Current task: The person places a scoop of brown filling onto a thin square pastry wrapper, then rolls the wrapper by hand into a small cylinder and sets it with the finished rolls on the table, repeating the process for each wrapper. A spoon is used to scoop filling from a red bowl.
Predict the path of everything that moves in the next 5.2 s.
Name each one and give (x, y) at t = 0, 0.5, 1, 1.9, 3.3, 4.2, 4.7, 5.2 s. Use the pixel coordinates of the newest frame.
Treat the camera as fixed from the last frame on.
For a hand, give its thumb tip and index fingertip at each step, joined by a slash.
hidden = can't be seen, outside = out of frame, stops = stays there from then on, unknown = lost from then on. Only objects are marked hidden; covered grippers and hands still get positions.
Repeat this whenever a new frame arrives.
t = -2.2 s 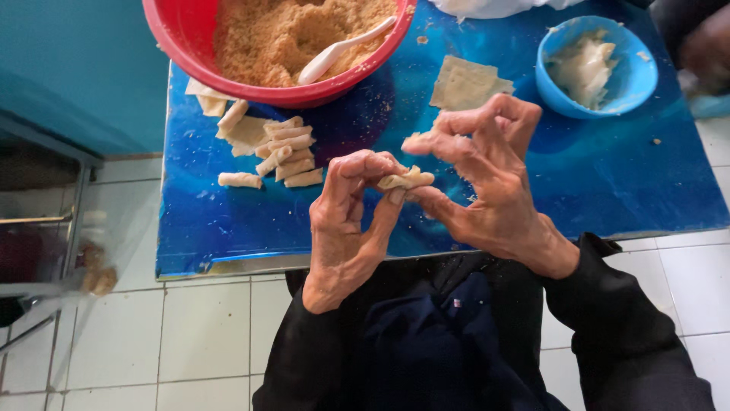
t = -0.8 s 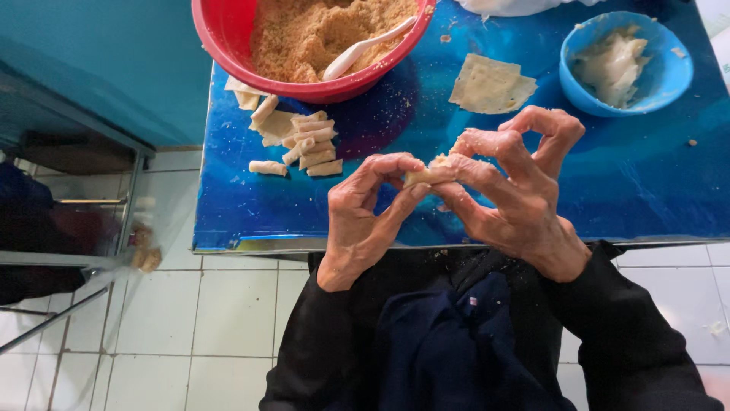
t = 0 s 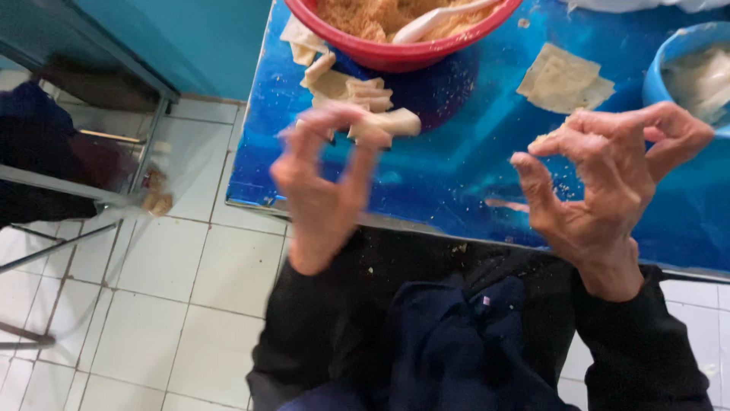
small rolled pastry: (388, 122) (323, 102) stops
thin square pastry wrapper: (561, 80) (561, 80) (561, 80) (562, 70) (610, 51) (468, 170) stops
white plastic spoon: (439, 18) (439, 18) (439, 18) (439, 18) (439, 18) (431, 14) (418, 11) (413, 9)
left hand: (380, 132)/(359, 119) (329, 111)/(310, 107) (416, 147)/(403, 127) (515, 232)/(525, 208) (505, 157)/(518, 92) (335, 12)/outside (338, 12)/outside (340, 15)/outside
right hand: (515, 161)/(538, 152) (562, 140)/(566, 129) (577, 120)/(598, 107) (585, 99)/(593, 92) (629, 56)/(638, 40) (467, 0)/outside outside outside

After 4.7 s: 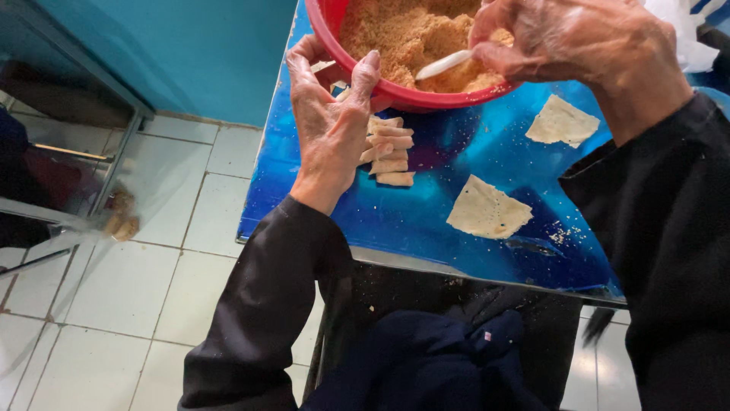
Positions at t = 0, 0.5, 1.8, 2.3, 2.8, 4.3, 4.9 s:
white plastic spoon: (449, 63) (447, 62) (517, 203) (515, 213) (504, 234) hidden hidden
left hand: (376, 60)/(334, 32) (380, 63)/(326, 30) (451, 235)/(453, 211) (450, 238)/(454, 210) (449, 239)/(453, 206) (447, 220)/(440, 221) (456, 221)/(458, 219)
right hand: (474, 55)/(483, 43) (469, 42)/(481, 47) (563, 206)/(548, 193) (568, 230)/(554, 215) (547, 252)/(543, 237) (534, 230)/(548, 207) (526, 227)/(530, 213)

